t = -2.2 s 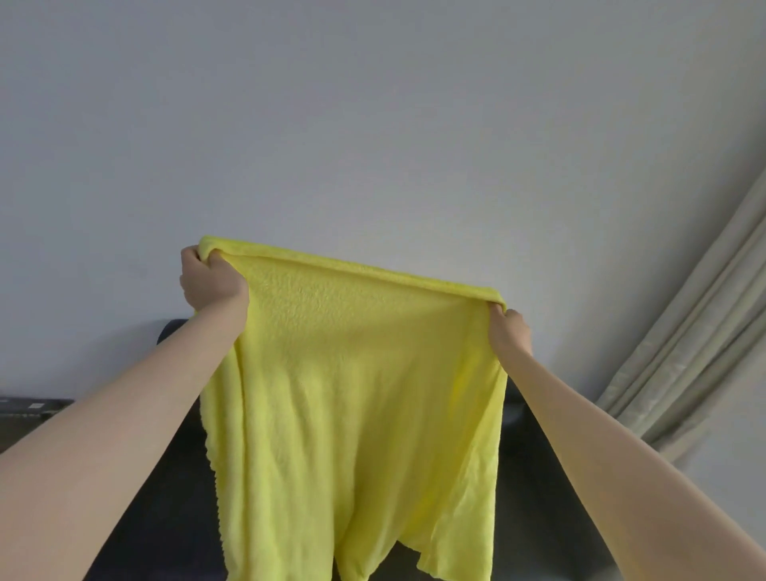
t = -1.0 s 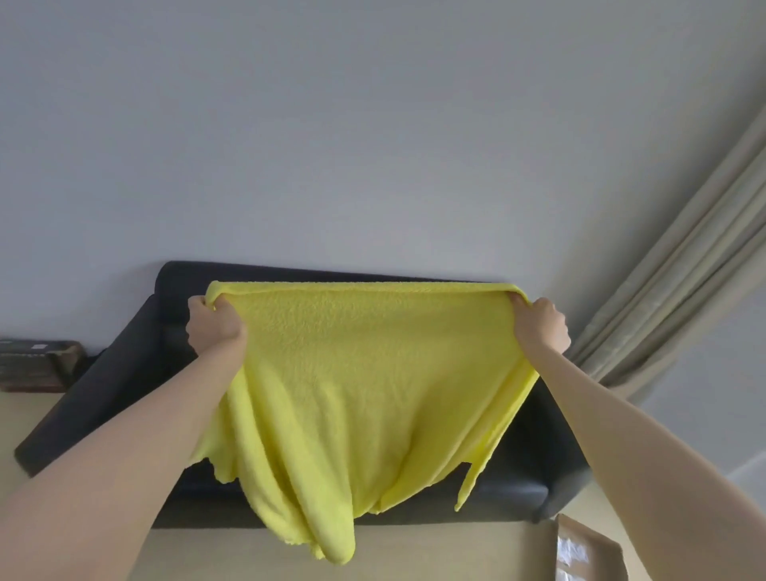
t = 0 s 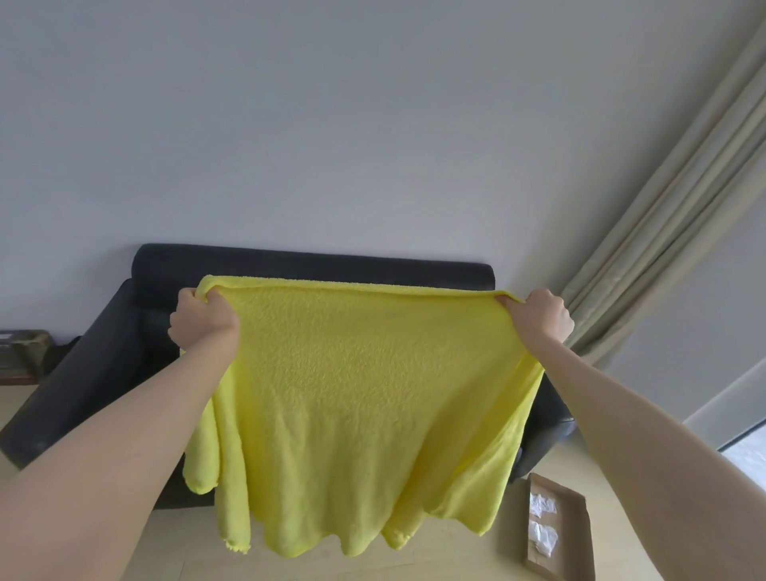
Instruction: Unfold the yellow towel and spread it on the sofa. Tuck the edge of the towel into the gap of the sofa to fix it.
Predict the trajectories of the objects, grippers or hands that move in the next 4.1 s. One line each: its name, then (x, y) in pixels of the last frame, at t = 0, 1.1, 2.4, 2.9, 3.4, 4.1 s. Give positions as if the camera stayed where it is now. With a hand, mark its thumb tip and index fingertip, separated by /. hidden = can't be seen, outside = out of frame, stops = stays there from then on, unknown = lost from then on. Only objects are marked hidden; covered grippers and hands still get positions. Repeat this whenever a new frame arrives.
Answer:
yellow towel: (361, 405) (367, 337) (354, 421) (348, 425) (345, 417) (344, 401)
left hand: (203, 293)/(197, 297) (276, 274)/(271, 279) (332, 379)/(331, 372) (331, 385)/(323, 372) (336, 384)/(334, 368) (337, 367)/(332, 357)
right hand: (500, 293)/(526, 317) (438, 268)/(450, 283) (389, 380)/(391, 363) (364, 388)/(361, 372) (354, 376)/(355, 367) (353, 369)/(355, 359)

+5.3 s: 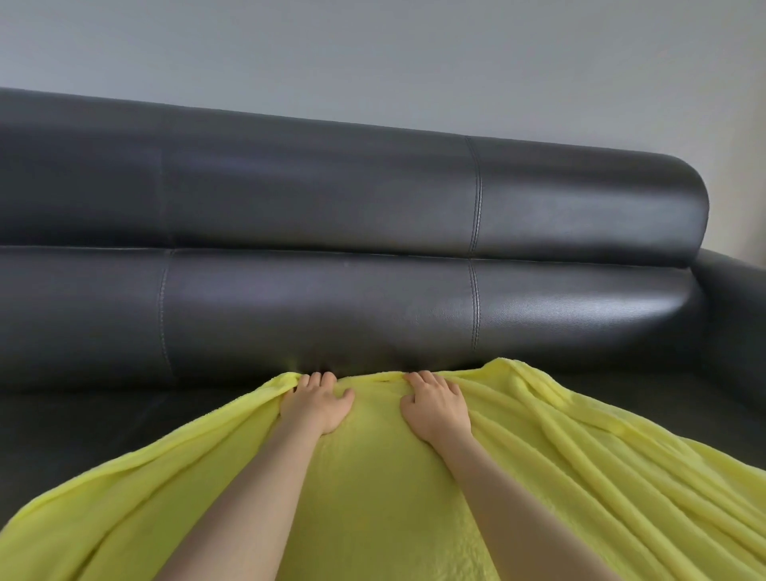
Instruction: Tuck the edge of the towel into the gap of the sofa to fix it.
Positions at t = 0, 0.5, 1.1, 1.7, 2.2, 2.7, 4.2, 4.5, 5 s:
yellow towel: (383, 497) (376, 500) (370, 500) (372, 515) (378, 533) (409, 549) outside outside (463, 578)
left hand: (350, 386)/(333, 374) (345, 380)/(335, 382) (334, 378)/(332, 380) (338, 393)/(332, 376) (339, 395)/(331, 380) (333, 389)/(327, 381) (483, 443)/(465, 407) stops
right hand: (411, 388)/(407, 367) (405, 376)/(412, 375) (401, 376)/(411, 373) (402, 377)/(411, 375) (425, 396)/(425, 369) (507, 441)/(519, 406) (581, 453)/(577, 418) (576, 440)/(569, 409) (571, 427)/(562, 399)

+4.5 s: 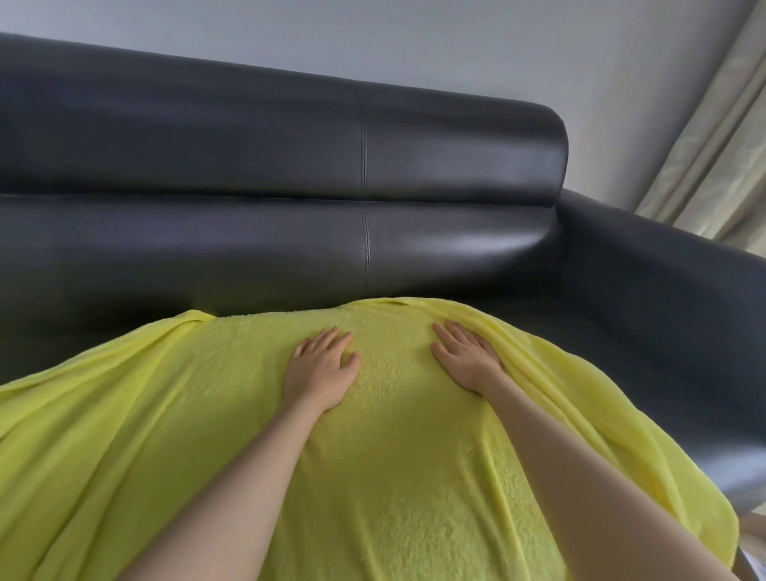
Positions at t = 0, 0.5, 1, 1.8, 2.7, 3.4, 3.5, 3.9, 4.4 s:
yellow towel: (323, 461) (341, 447) (343, 437) (378, 433) (388, 434) (366, 446) (366, 441) (374, 446) (372, 456)
left hand: (357, 349)/(351, 326) (359, 350)/(350, 325) (419, 344)/(409, 324) (420, 343)/(407, 325) (421, 343)/(408, 323) (306, 352)/(289, 331) (303, 348)/(285, 328) (315, 350)/(296, 343) (351, 352)/(370, 313)
right hand: (434, 343)/(437, 322) (434, 334)/(434, 316) (440, 327)/(434, 319) (565, 332)/(570, 322) (605, 339)/(616, 339) (524, 347)/(541, 302) (539, 357)/(561, 312) (603, 296)/(604, 294) (583, 339)/(582, 313)

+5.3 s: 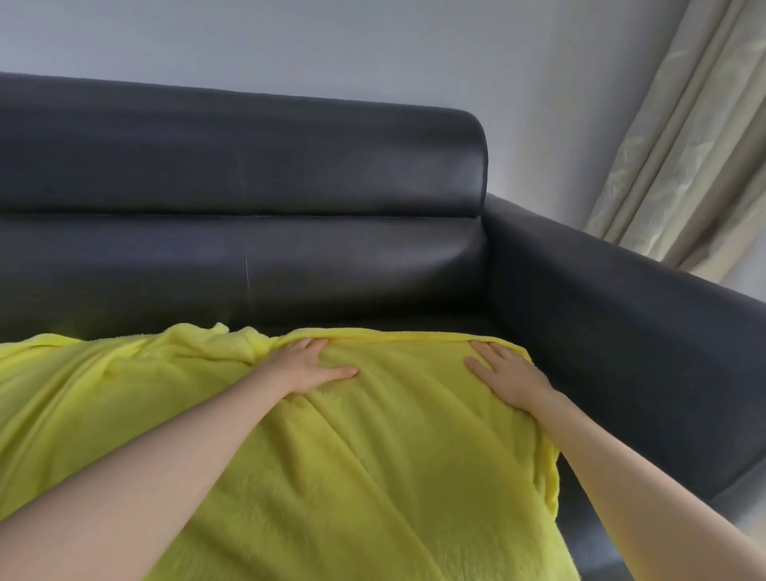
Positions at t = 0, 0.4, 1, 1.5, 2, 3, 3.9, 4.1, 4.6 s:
yellow towel: (239, 473) (257, 453) (271, 450) (277, 436) (283, 442) (279, 445) (237, 481) (229, 487) (212, 494)
left hand: (358, 367)/(327, 336) (350, 342)/(325, 328) (352, 328)/(330, 318) (352, 321)/(326, 317) (351, 322)/(326, 317) (352, 336)/(354, 325) (406, 416)/(395, 369) (387, 433)/(390, 377) (353, 426)/(305, 355)
right hand: (468, 359)/(475, 339) (466, 330)/(464, 317) (453, 312)/(455, 310) (443, 307)/(451, 314) (447, 325)/(454, 312) (488, 339)/(497, 333) (527, 389)/(542, 410) (522, 411)/(544, 423) (614, 359)/(633, 329)

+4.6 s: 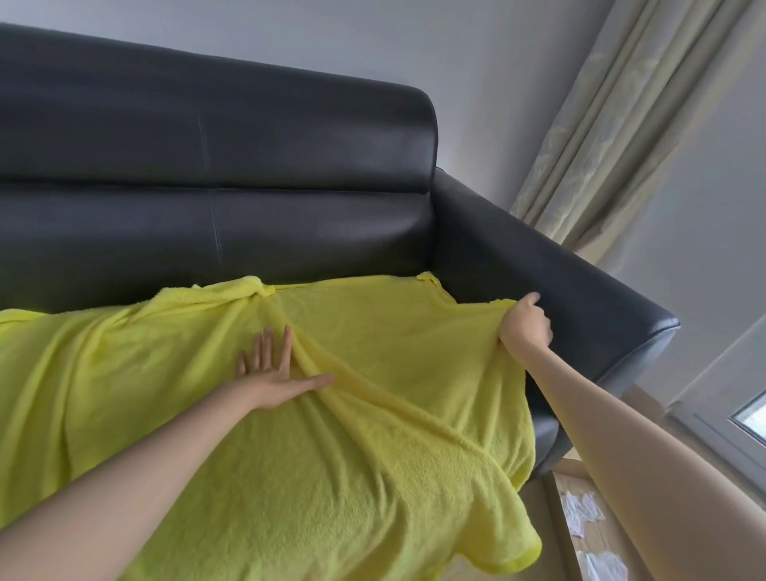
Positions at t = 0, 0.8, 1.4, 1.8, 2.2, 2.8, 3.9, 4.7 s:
yellow towel: (221, 437) (203, 452) (202, 450) (203, 452) (204, 465) (230, 442) (233, 455) (122, 494)
left hand: (334, 378)/(286, 324) (232, 438)/(231, 341) (429, 459)/(374, 370) (388, 484)/(364, 371) (263, 507)/(315, 388) (409, 402)/(396, 357) (147, 368)/(149, 345) outside
right hand: (522, 319)/(537, 297) (469, 352)/(493, 339) (430, 358)/(448, 347) (457, 344)/(470, 330) (463, 342)/(473, 327) (470, 346)/(477, 342) (245, 354)/(250, 338) outside

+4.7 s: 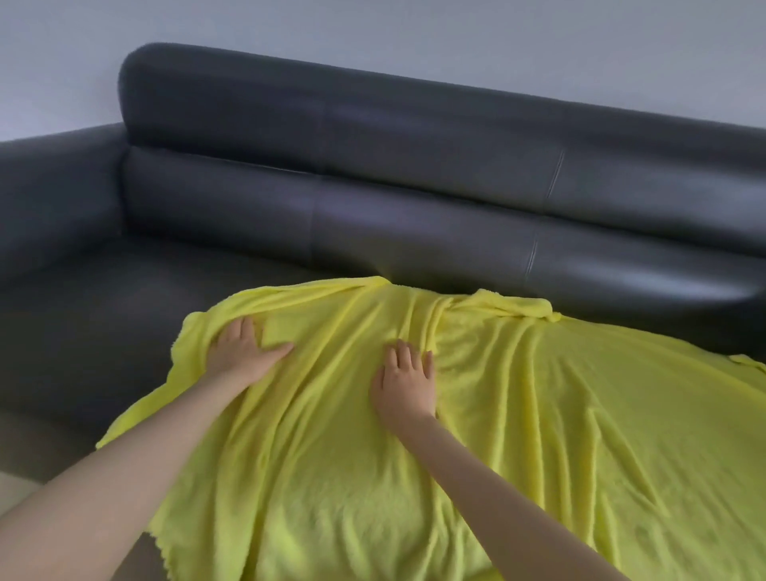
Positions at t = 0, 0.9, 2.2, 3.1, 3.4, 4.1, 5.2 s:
yellow towel: (461, 443) (356, 427) (337, 410) (331, 381) (330, 364) (260, 362) (258, 349)
left hand: (292, 340)/(247, 315) (207, 297)/(214, 277) (186, 316)/(178, 308) (180, 303)/(159, 284) (173, 291)/(160, 276) (116, 267)/(126, 253) (185, 211)/(185, 213)
right hand: (382, 362)/(389, 343) (279, 327)/(297, 305) (258, 323)/(279, 300) (261, 290)/(271, 279) (249, 285)/(252, 271) (205, 275)/(219, 263) (208, 271)/(233, 257)

